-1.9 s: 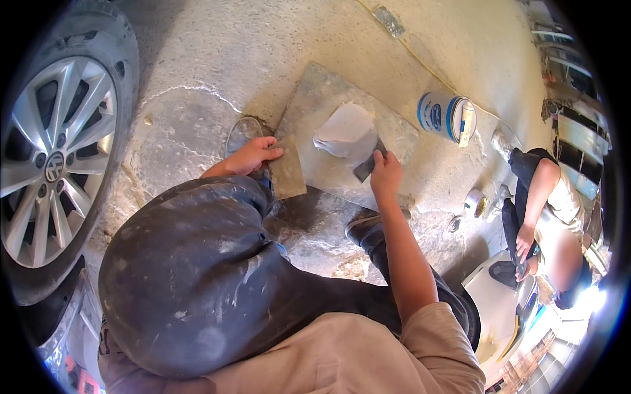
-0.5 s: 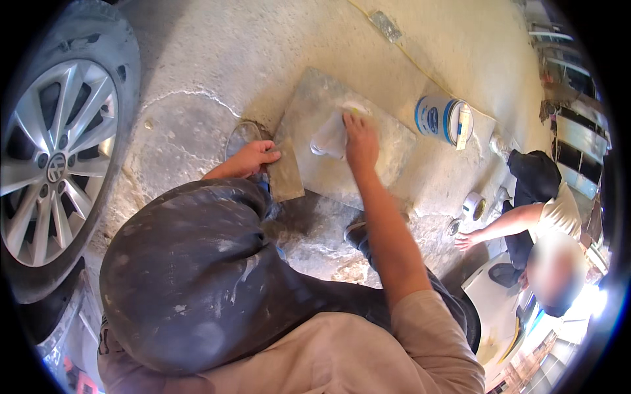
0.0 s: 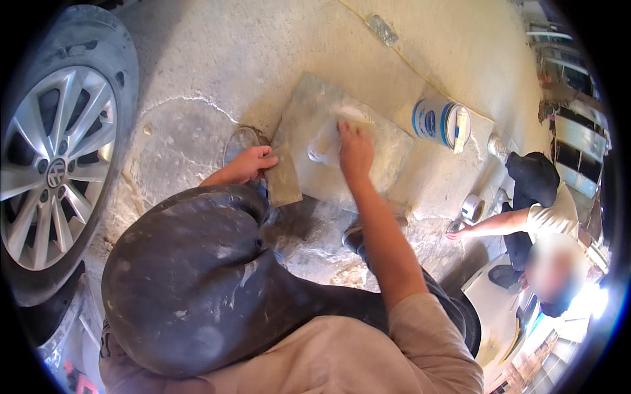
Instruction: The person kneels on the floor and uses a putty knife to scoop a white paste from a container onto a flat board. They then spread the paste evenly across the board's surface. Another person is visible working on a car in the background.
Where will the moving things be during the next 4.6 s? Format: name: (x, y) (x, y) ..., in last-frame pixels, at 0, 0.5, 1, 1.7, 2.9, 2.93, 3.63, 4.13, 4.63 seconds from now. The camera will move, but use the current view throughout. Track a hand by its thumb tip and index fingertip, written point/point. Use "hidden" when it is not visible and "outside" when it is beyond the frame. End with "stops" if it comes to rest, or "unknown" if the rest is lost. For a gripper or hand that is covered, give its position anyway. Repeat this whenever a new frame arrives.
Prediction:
dark metal putty spreader: (350, 122) (375, 166) (346, 107) (357, 131) (350, 143) (349, 148) (344, 168) (357, 124) (361, 122)
right hand: (349, 137)/(344, 125) (388, 150)/(386, 157) (350, 104)/(355, 105) (364, 130)/(357, 129) (353, 148)/(347, 136) (350, 156)/(344, 145) (357, 165)/(352, 170) (357, 138)/(354, 122) (361, 141)/(355, 125)

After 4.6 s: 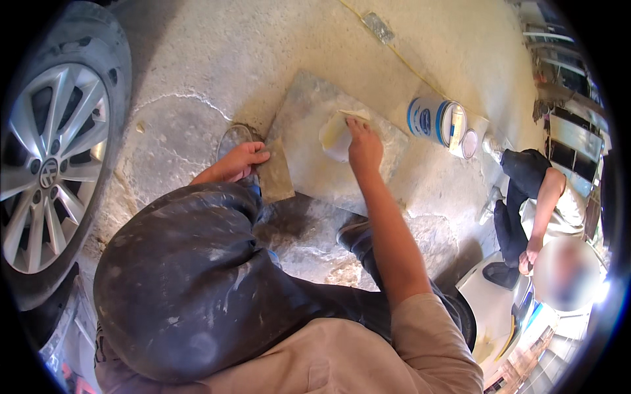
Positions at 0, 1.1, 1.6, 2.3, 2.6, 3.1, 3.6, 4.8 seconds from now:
dark metal putty spreader: (356, 120) (376, 165) (354, 113) (339, 154) (353, 133) (357, 129) (368, 178) (340, 163)
right hand: (356, 139)/(350, 123) (387, 149)/(386, 156) (355, 108)/(359, 110) (338, 165)/(331, 153) (352, 145)/(345, 131) (355, 142)/(346, 128) (376, 170)/(373, 173) (347, 169)/(339, 155)

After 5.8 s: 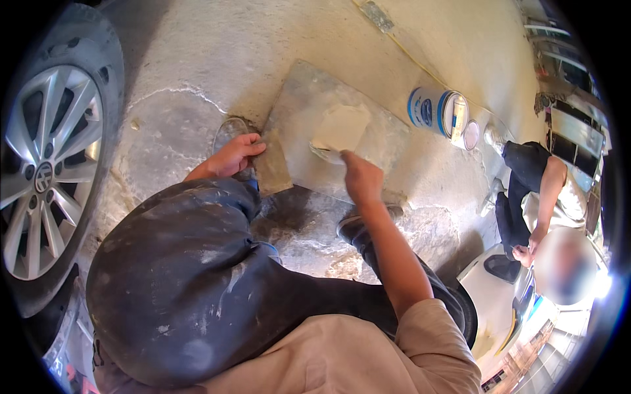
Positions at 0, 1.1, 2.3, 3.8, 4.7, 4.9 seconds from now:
dark metal putty spreader: (333, 156) (351, 118) (336, 153) (348, 127) (338, 144) (354, 124)
right hand: (351, 160)/(349, 153) (351, 132)/(348, 118) (335, 158)/(334, 148) (357, 127)/(352, 122) (352, 149)/(344, 138) (350, 134)/(344, 124)

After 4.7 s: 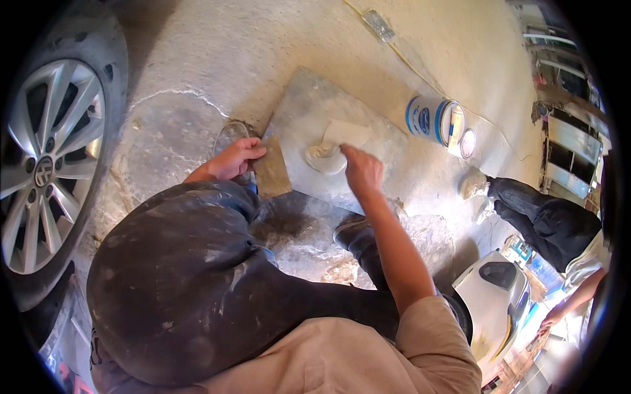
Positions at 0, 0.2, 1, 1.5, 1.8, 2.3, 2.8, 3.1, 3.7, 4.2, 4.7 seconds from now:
dark metal putty spreader: (337, 151) (353, 131) (333, 184) (368, 144) (337, 146) (346, 144) (348, 143) (348, 129) (369, 174) (347, 116) (339, 138)
right hand: (350, 156)/(343, 145) (349, 141)/(344, 131) (348, 179)/(341, 185) (375, 145)/(374, 139) (336, 156)/(332, 143) (341, 153)/(335, 140) (344, 155)/(340, 141) (357, 150)/(349, 137) (384, 161)/(381, 164) (353, 111)/(355, 113) (348, 143)/(343, 135)

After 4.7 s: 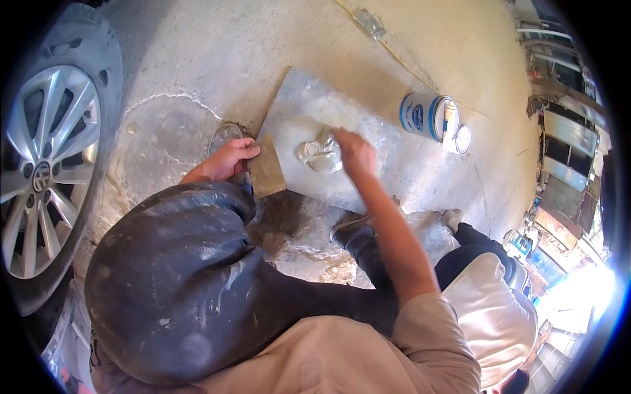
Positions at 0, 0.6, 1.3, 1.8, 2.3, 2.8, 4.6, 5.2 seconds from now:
dark metal putty spreader: (331, 137) (340, 148) (338, 188) (349, 154) (332, 164) (332, 162) (331, 156) (328, 160)
right hand: (340, 141)/(336, 134) (335, 154)/(331, 145) (352, 181)/(347, 191) (369, 145)/(367, 149) (330, 166)/(324, 156) (332, 166)/(326, 157) (327, 161)/(320, 152) (333, 163)/(327, 154)

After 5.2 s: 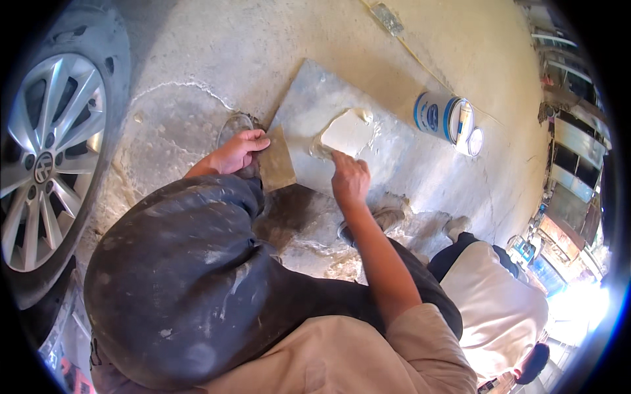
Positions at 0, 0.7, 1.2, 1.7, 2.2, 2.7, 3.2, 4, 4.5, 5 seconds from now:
dark metal putty spreader: (340, 156) (367, 170) (374, 160) (349, 106) (303, 147) (347, 122) (360, 123) (338, 151) (343, 181) (372, 144)
right hand: (345, 159)/(339, 149) (379, 160)/(379, 162) (391, 146)/(391, 151) (356, 95)/(357, 96) (307, 144)/(306, 144) (357, 130)/(349, 123) (354, 135)/(349, 123) (352, 157)/(351, 151) (360, 179)/(351, 186) (383, 137)/(380, 141)

